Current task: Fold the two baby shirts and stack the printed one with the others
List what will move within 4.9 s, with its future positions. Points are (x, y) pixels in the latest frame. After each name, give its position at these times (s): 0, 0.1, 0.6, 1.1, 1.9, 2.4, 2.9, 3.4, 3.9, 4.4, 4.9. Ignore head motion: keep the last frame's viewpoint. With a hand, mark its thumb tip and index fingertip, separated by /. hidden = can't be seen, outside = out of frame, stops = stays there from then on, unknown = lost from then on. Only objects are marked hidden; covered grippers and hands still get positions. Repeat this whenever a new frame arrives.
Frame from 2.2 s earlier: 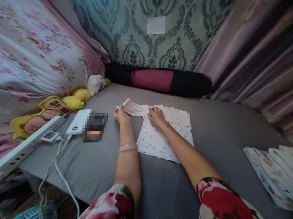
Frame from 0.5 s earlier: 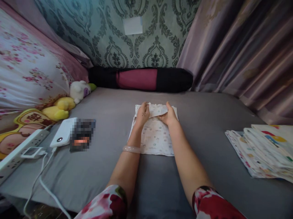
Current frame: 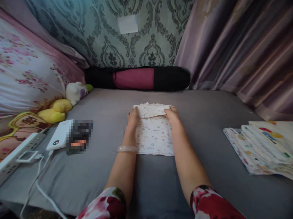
left hand: (138, 115)/(138, 107) (138, 115)/(138, 107) (144, 110)/(146, 104) (146, 112)/(145, 108) (146, 112)/(141, 108) (147, 110)/(143, 106) (149, 112)/(145, 108) (145, 114)/(143, 108) (146, 118)/(144, 111) (152, 145)/(151, 131) (139, 148)/(141, 135)
right hand: (164, 111)/(162, 106) (165, 111)/(165, 106) (163, 107)/(162, 103) (149, 113)/(148, 108) (164, 111)/(167, 107) (160, 109)/(163, 105) (156, 111)/(157, 107) (164, 114)/(163, 109) (162, 118)/(161, 111) (153, 143)/(150, 131) (166, 147)/(161, 136)

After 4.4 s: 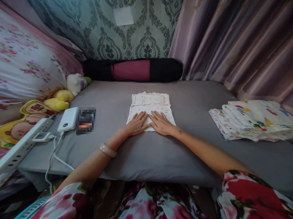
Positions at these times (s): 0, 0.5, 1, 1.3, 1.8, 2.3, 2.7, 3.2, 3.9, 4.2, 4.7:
white patterned baby shirt: (151, 111) (151, 111) (151, 111) (151, 112) (151, 112) (151, 109) (151, 104) (151, 103) stops
left hand: (150, 125)/(149, 115) (140, 128)/(140, 118) (130, 126)/(126, 123) (130, 126)/(126, 128) (131, 124)/(129, 119) (130, 119)/(131, 115) (131, 112)/(133, 107) (133, 97)/(134, 101) (135, 94)/(134, 96) (135, 93)/(135, 98) (135, 95)/(132, 96)
right hand: (151, 123)/(148, 115) (161, 126)/(158, 119) (174, 125)/(176, 123) (174, 126)/(176, 128) (174, 124)/(175, 125) (175, 121)/(171, 115) (173, 106)/(172, 108) (170, 97)/(170, 101) (168, 94)/(169, 96) stops

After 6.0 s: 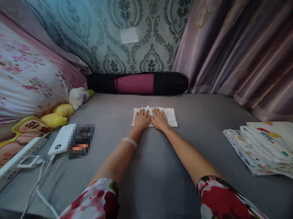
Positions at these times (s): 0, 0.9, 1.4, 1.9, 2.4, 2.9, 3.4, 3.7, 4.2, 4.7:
left hand: (149, 116)/(148, 111) (145, 115)/(140, 111) (143, 117)/(139, 112) (149, 116)/(146, 111) (149, 116)/(146, 111) (153, 116)/(150, 111) (152, 116)/(150, 113) (143, 121)/(142, 116) (136, 122)/(136, 118) (134, 121)/(134, 120)
right hand: (152, 116)/(152, 110) (164, 115)/(167, 110) (167, 115)/(171, 110) (160, 115)/(162, 109) (160, 115)/(162, 110) (156, 115)/(157, 110) (155, 115)/(156, 110) (149, 114)/(150, 108) (148, 114)/(149, 110) (140, 114)/(141, 109)

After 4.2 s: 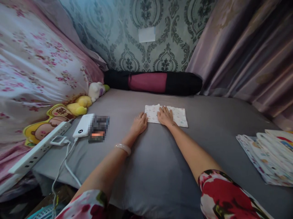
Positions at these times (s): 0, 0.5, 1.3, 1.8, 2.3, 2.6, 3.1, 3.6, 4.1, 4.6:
left hand: (147, 118)/(147, 115) (145, 117)/(144, 116) (141, 117)/(143, 116) (141, 118)/(143, 116) (148, 119)/(148, 114) stops
right hand: (158, 112)/(160, 108) (150, 111)/(152, 106) (147, 111)/(148, 107) (144, 112)/(144, 107) (151, 111)/(151, 106) (152, 112)/(153, 108) (157, 111)/(159, 107) (161, 112)/(164, 108) unknown

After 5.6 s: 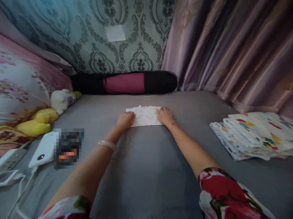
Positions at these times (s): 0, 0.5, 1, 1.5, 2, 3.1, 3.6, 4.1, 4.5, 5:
white patterned baby shirt: (146, 116) (147, 116) (147, 116) (148, 108) (153, 123) (151, 128) stops
left hand: (134, 115)/(133, 117) (131, 111)/(133, 109) (131, 111)/(132, 109) (129, 103)/(131, 101) (128, 124)/(135, 122) (148, 124)/(149, 120) (146, 123)/(143, 118) (143, 123)/(140, 118) (139, 126)/(139, 119) (136, 128)/(136, 121)
right hand: (158, 110)/(161, 109) (161, 108)/(161, 106) (161, 109)/(161, 107) (167, 101)/(165, 98) (175, 124)/(170, 123) (150, 124)/(148, 119) (155, 123)/(155, 117) (161, 122)/(163, 117) (164, 124)/(163, 118) (165, 126)/(164, 119)

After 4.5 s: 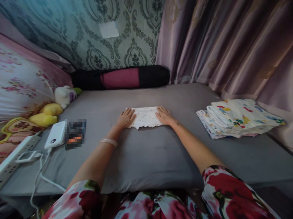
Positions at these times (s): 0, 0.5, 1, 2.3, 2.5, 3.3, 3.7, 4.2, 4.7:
left hand: (135, 115)/(135, 110) (132, 117)/(132, 112) (135, 116)/(134, 112) (138, 114)/(134, 111) (139, 113)/(135, 109) (143, 115)/(141, 111) (143, 115)/(143, 110) (137, 115)/(139, 111) (126, 115)/(126, 114)
right hand: (156, 114)/(157, 108) (158, 115)/(157, 109) (157, 114)/(157, 109) (152, 113)/(154, 109) (151, 113)/(153, 108) (147, 115)/(148, 110) (147, 115)/(146, 110) (145, 116)/(144, 111) unknown

